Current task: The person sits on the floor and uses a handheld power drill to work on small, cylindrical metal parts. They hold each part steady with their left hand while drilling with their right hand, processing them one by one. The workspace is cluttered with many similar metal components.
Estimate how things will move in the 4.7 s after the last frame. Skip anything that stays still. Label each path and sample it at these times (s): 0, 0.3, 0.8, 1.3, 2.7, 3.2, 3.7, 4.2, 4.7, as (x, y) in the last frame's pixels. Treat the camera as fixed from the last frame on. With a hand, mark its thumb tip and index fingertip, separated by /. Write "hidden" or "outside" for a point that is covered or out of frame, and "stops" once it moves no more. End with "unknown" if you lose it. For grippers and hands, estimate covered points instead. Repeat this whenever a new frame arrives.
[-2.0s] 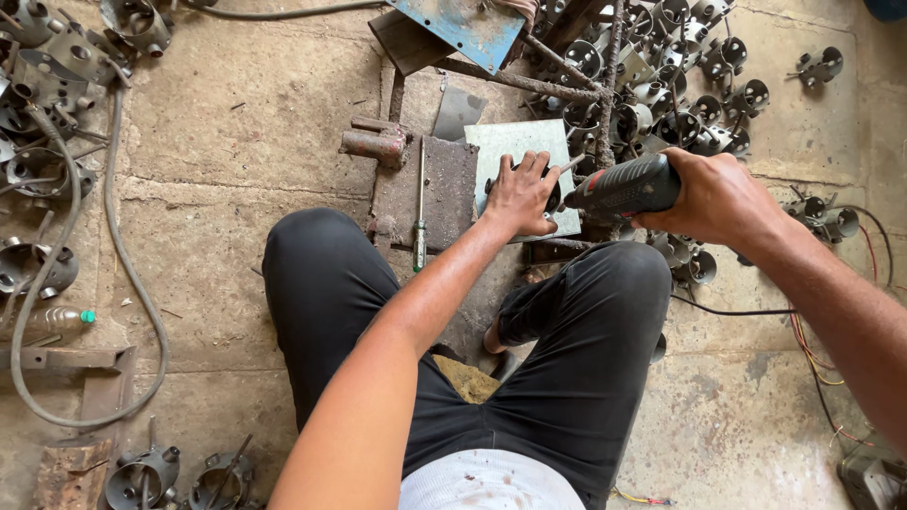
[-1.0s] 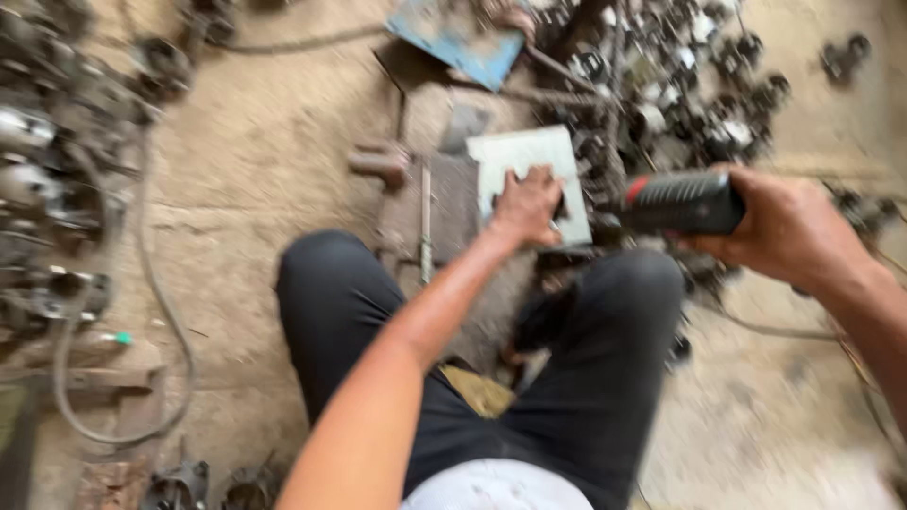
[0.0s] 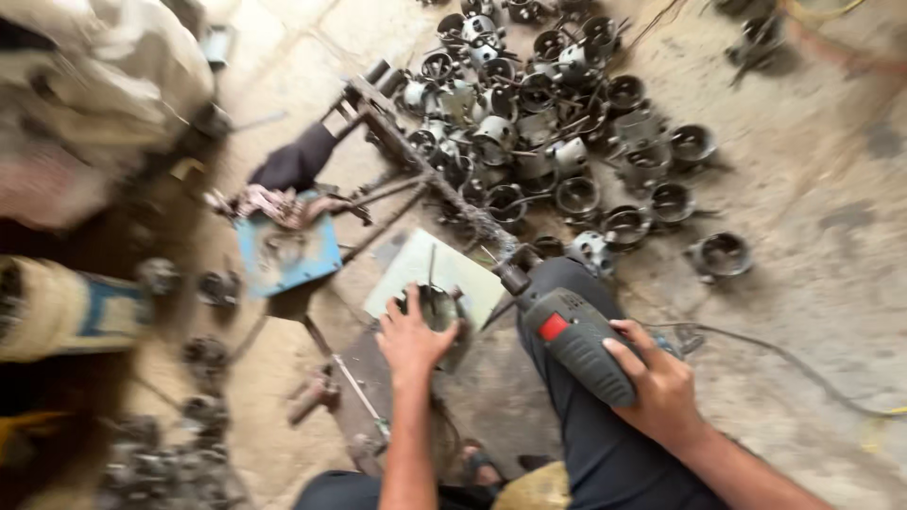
gray and red power drill: (578, 344) (573, 351) (582, 353) (563, 354) (646, 324) (632, 324) (616, 324) (606, 339) (625, 367)
cylindrical metal part with rods: (432, 312) (419, 321) (428, 338) (414, 324) hidden hidden hidden hidden hidden
cylindrical metal part with rods: hidden hidden hidden hidden hidden outside outside outside (284, 446)
left hand: (453, 326)/(405, 284) (447, 340)/(397, 294) (454, 333)/(385, 320) (443, 333)/(384, 309) (391, 501)/(380, 491) (439, 488)/(418, 476) outside outside (275, 460)/(281, 452)
right hand: (602, 382)/(607, 341) (600, 384)/(611, 344) (591, 373)/(611, 337) (579, 385)/(603, 348) (626, 361)/(666, 325) unknown

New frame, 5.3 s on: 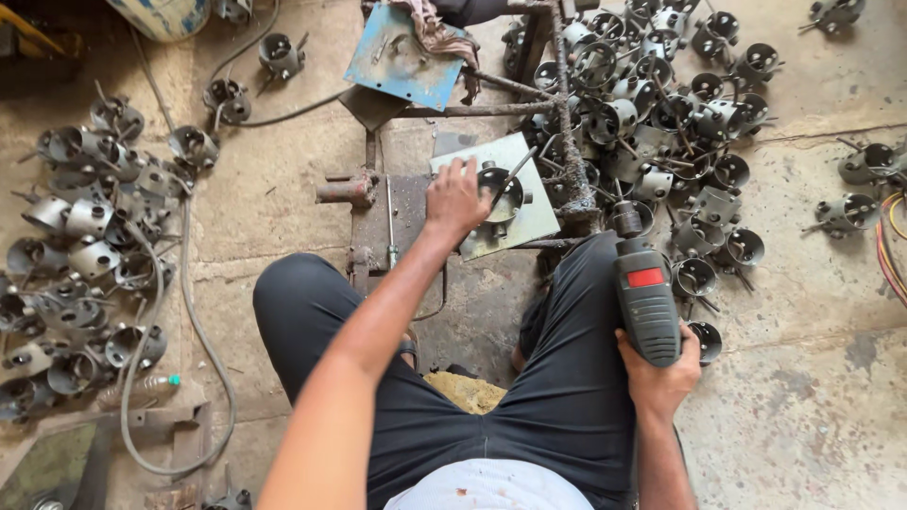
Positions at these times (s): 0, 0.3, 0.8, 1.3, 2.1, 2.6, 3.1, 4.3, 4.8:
gray and red power drill: (646, 297) (647, 288) (591, 236) (594, 245) (596, 240) (568, 159) (566, 157) (560, 164) (558, 166)
cylindrical metal part with rods: (496, 194) (506, 192) (509, 191) stops
left hand: (486, 196)/(472, 164) (523, 221)/(503, 157) (507, 234)/(512, 167) (508, 234)/(514, 166) (511, 236)/(516, 167) stops
right hand: (622, 330)/(672, 322) (626, 327)/(655, 317) (598, 272)/(627, 221) (600, 280)/(623, 230) (606, 274)/(624, 218) (594, 192)/(585, 142) (594, 183)/(586, 141) (596, 187)/(576, 139) (592, 189)/(575, 141)

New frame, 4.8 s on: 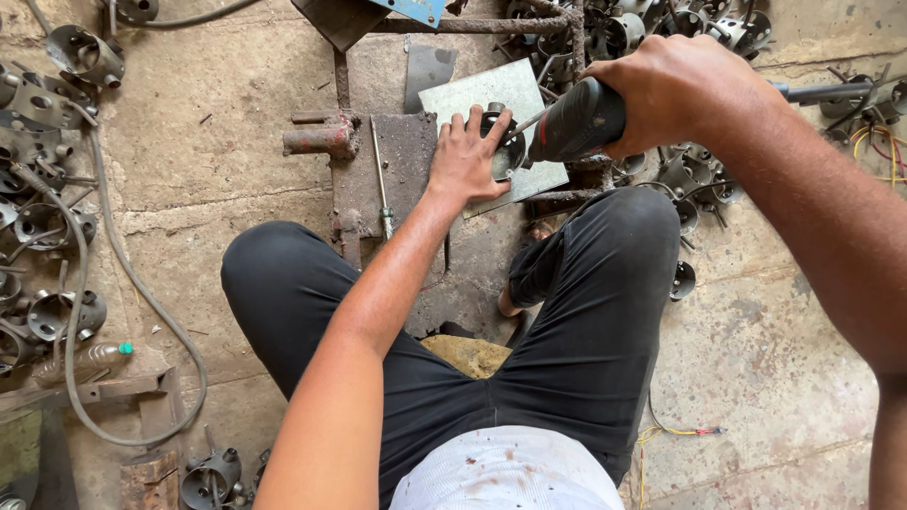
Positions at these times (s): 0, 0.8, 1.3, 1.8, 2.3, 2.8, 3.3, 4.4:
gray and red power drill: (577, 123) (581, 125) (576, 118) (568, 118) (571, 117) (573, 114) (653, 130) (602, 209)
left hand: (506, 190)/(506, 111) (502, 188)/(503, 109) (500, 183)/(503, 106) (499, 185)/(501, 107) (497, 187)/(500, 107) (495, 185)/(498, 106) (520, 140)/(463, 93) (506, 190)/(484, 116)
right hand: (616, 155)/(599, 93) (624, 164)/(597, 75) (633, 144)/(599, 70) (591, 154)/(592, 105) (594, 158)/(587, 104) (596, 154)/(592, 98) (677, 178)/(674, 120) (603, 255)/(637, 195)

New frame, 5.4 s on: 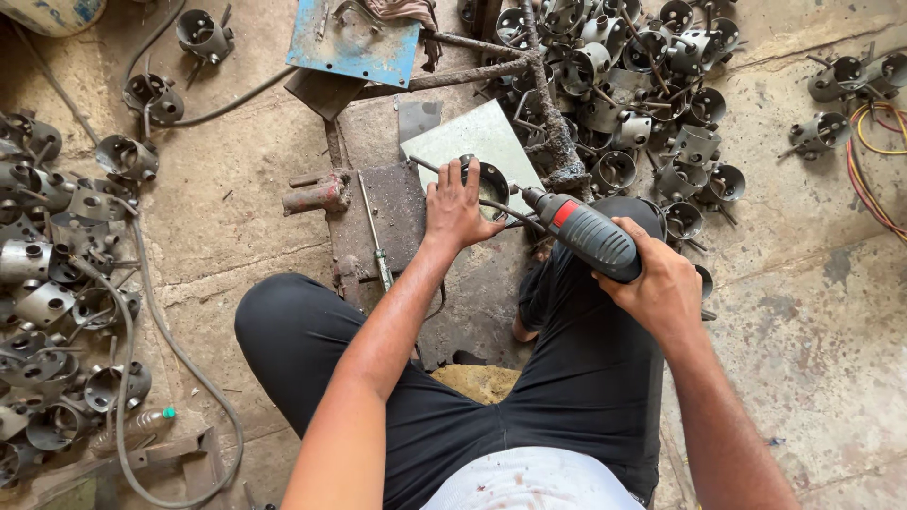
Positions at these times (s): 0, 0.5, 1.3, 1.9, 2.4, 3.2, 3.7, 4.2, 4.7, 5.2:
gray and red power drill: (588, 235) (556, 157) (540, 143) (533, 149) (544, 158) stops
right hand: (597, 275)/(618, 214) (589, 199)/(579, 136) (564, 168)/(560, 125) (556, 180)/(551, 142) (579, 176)/(552, 141) (583, 176)/(556, 143) (572, 179)/(551, 144) (566, 195)/(550, 133) (597, 177)/(546, 123) (555, 194)/(549, 142)

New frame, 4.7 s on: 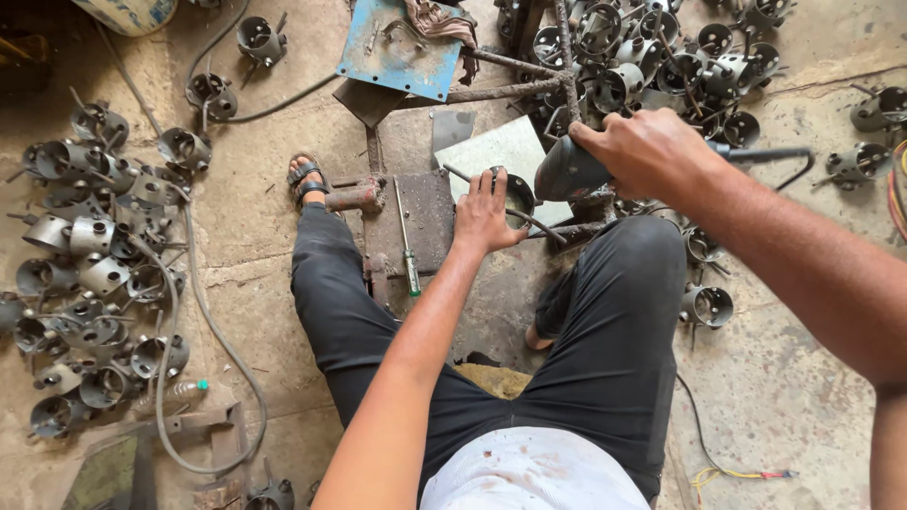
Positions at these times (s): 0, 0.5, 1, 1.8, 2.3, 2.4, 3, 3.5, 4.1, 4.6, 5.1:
gray and red power drill: (570, 170) (568, 166) (565, 165) (576, 162) (669, 185) (671, 210) (637, 251) stops
cylindrical metal part with rods: (510, 200) (512, 199) (512, 199) (513, 200) (506, 189) (506, 194) (513, 198) (514, 186) (523, 179) (528, 191) (530, 187)
left hand: (526, 233)/(497, 169) (527, 232)/(506, 167) (528, 235)/(507, 169) (534, 235)/(511, 171) (523, 203)/(475, 152) (521, 217)/(492, 156) (519, 226)/(496, 158) (527, 223)/(496, 155) (533, 217)/(503, 152) (538, 227)/(509, 162) (541, 226)/(511, 155)
right hand: (624, 187)/(578, 132) (581, 200)/(580, 151) (583, 197)/(578, 147) (600, 194)/(582, 134) (664, 229)/(694, 165) (666, 247)/(697, 190) (638, 286)/(675, 240) (643, 285)/(675, 230) (641, 284)/(663, 230) (652, 289)/(667, 235) (653, 289)/(669, 231)

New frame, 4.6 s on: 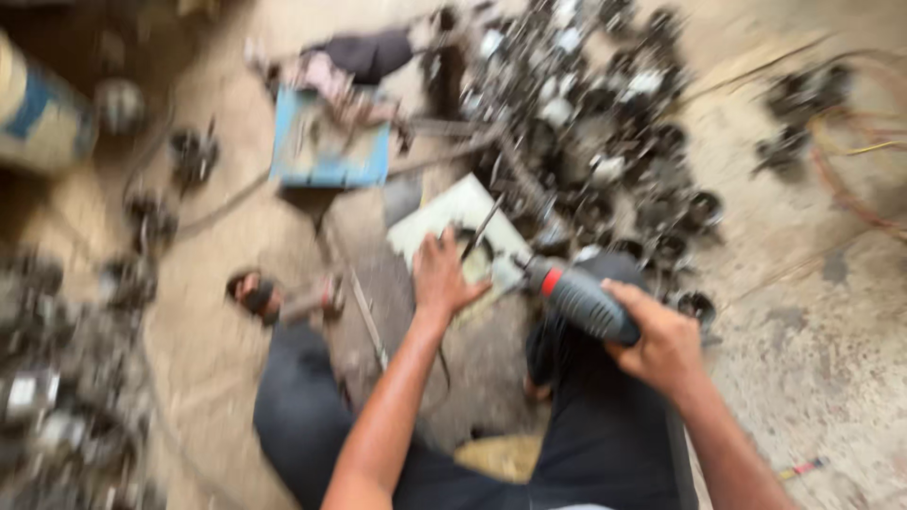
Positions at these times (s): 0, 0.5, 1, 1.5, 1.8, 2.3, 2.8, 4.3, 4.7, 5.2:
gray and red power drill: (581, 302) (583, 302) (555, 231) (512, 214) (517, 215) stops
right hand: (610, 341)/(609, 289) (611, 339)/(610, 283) (590, 267)/(562, 203) (537, 239)/(539, 200) (544, 239)/(543, 196) (550, 237)/(540, 200) (551, 231)/(533, 202) (555, 229)/(529, 200) (553, 232)/(531, 200) (545, 242)/(523, 194)

